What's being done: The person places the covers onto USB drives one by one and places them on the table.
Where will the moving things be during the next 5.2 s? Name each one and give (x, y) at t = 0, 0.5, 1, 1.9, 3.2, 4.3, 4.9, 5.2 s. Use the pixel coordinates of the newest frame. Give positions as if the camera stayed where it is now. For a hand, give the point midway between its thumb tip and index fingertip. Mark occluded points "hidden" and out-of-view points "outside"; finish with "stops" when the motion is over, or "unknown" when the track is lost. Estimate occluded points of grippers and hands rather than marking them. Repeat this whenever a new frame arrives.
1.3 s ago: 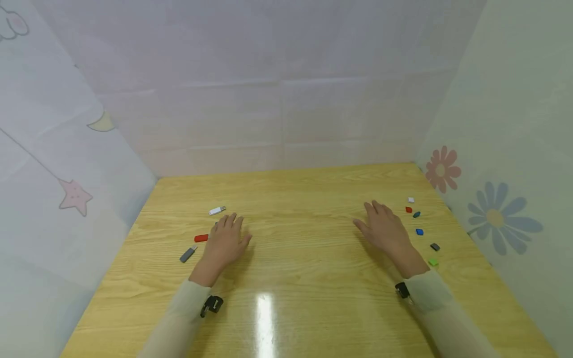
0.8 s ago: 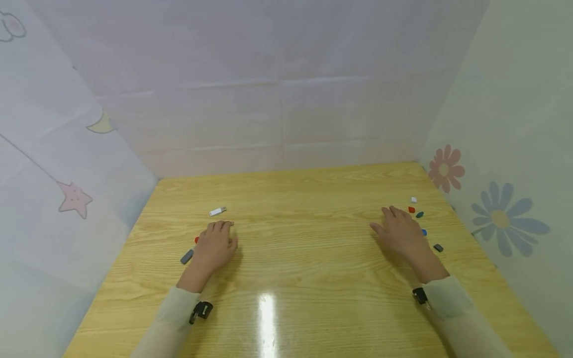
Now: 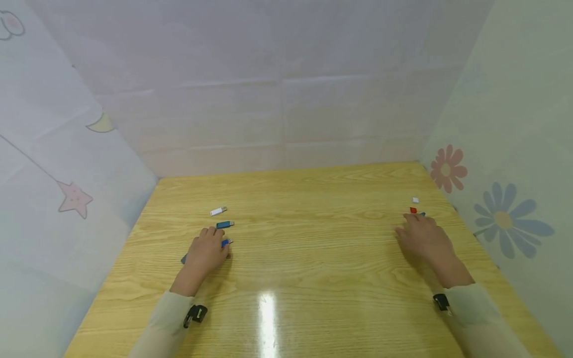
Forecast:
blue USB drive: (225, 243) (225, 243) (225, 243) (225, 243) (233, 235) (253, 232) (266, 230) (272, 229)
blue USB cap: hidden hidden hidden (423, 234) (409, 226) (388, 226) (374, 225) (365, 226)
left hand: (229, 241) (229, 244) (228, 246) (229, 248) (242, 238) (261, 235) (273, 233) (279, 232)
right hand: (407, 224) (418, 229) (424, 232) (429, 234) (414, 227) (392, 228) (379, 227) (371, 227)

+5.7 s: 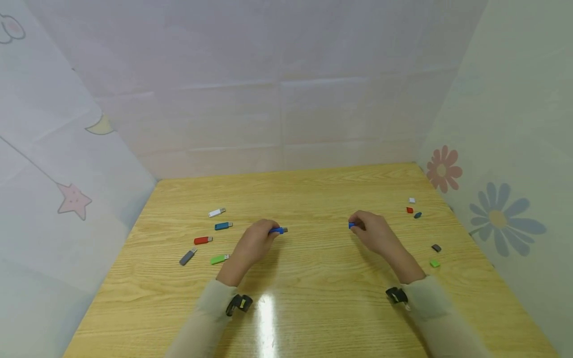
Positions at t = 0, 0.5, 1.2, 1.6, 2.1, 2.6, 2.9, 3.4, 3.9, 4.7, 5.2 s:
blue USB drive: (278, 231) (286, 231) (293, 231) (297, 231) (299, 232) (302, 233) (303, 233) (304, 234) (305, 234) stops
blue USB cap: (351, 225) (342, 227) (332, 228) (327, 229) (322, 229) (319, 231) (318, 232) stops
left hand: (285, 233) (294, 234) (301, 234) (304, 235) (307, 235) (309, 235) (310, 236) (311, 237) stops
right hand: (357, 227) (347, 229) (337, 230) (332, 231) (327, 232) (324, 234) (322, 235) stops

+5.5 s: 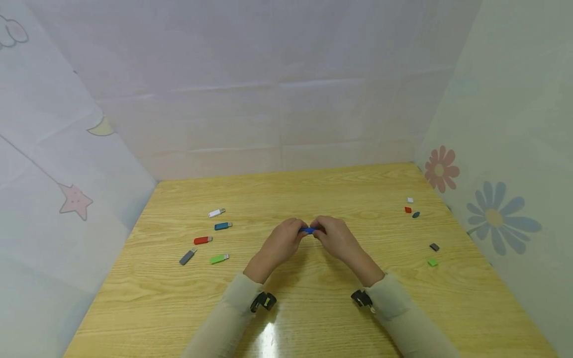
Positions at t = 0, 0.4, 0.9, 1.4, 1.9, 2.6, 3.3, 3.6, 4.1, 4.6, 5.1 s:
blue USB cap: (312, 231) (310, 230) (314, 232) (318, 234) (318, 238) stops
left hand: (313, 234) (313, 233) (313, 234) (316, 236) (315, 239) (313, 241) (313, 242) (313, 243) (314, 243) (307, 239) (292, 240)
right hand: (318, 233) (316, 231) (316, 236) (320, 238) (321, 241) (322, 242) (322, 243) (322, 244) (322, 244) (325, 238) (341, 236)

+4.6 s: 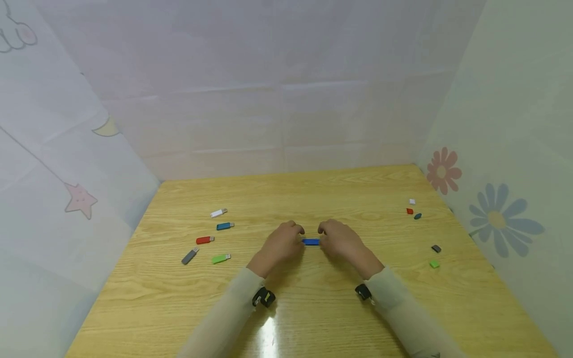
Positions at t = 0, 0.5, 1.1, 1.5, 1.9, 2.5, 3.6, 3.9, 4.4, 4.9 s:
green USB cap: (434, 265) (434, 265) (434, 265) (434, 265) hidden hidden hidden hidden hidden (425, 256)
left hand: (308, 240) (293, 241) (269, 246) (257, 248) (247, 251) (237, 256) (228, 262) stops
right hand: (326, 238) (342, 237) (368, 242) (383, 244) (398, 247) (418, 254) (436, 261) (439, 262) (441, 262) (431, 256)

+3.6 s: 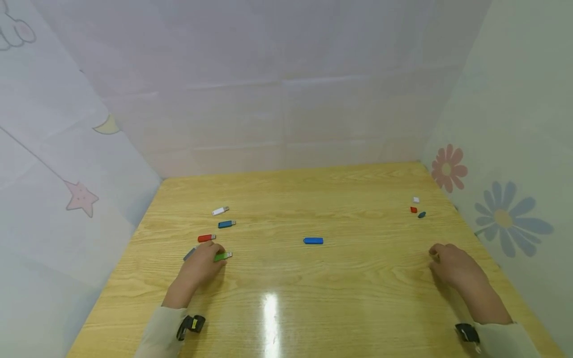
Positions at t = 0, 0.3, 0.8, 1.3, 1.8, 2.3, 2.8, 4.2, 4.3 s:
green USB drive: (221, 257) (222, 257) (223, 256) (226, 256) (233, 250) (242, 247) (252, 245) (279, 240) (280, 239)
green USB cap: hidden hidden hidden (429, 255) (415, 249) (402, 246) (387, 242) (358, 237) (356, 236)
left hand: (230, 260) (230, 260) (229, 260) (231, 259) (240, 253) (249, 250) (257, 249) (286, 242) (287, 242)
right hand: (440, 261) (443, 261) (445, 262) (435, 256) (422, 251) (408, 248) (393, 243) (363, 238) (361, 238)

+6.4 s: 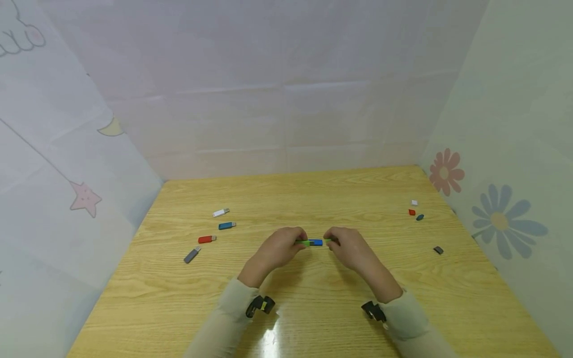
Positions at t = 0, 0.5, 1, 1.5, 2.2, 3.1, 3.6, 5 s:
green USB cap: (328, 242) (323, 243) (320, 244) (318, 244) (318, 244) (317, 243) (319, 242) (318, 251)
right hand: (332, 243) (327, 244) (324, 246) (322, 247) (323, 246) (322, 245) (323, 244) (324, 258)

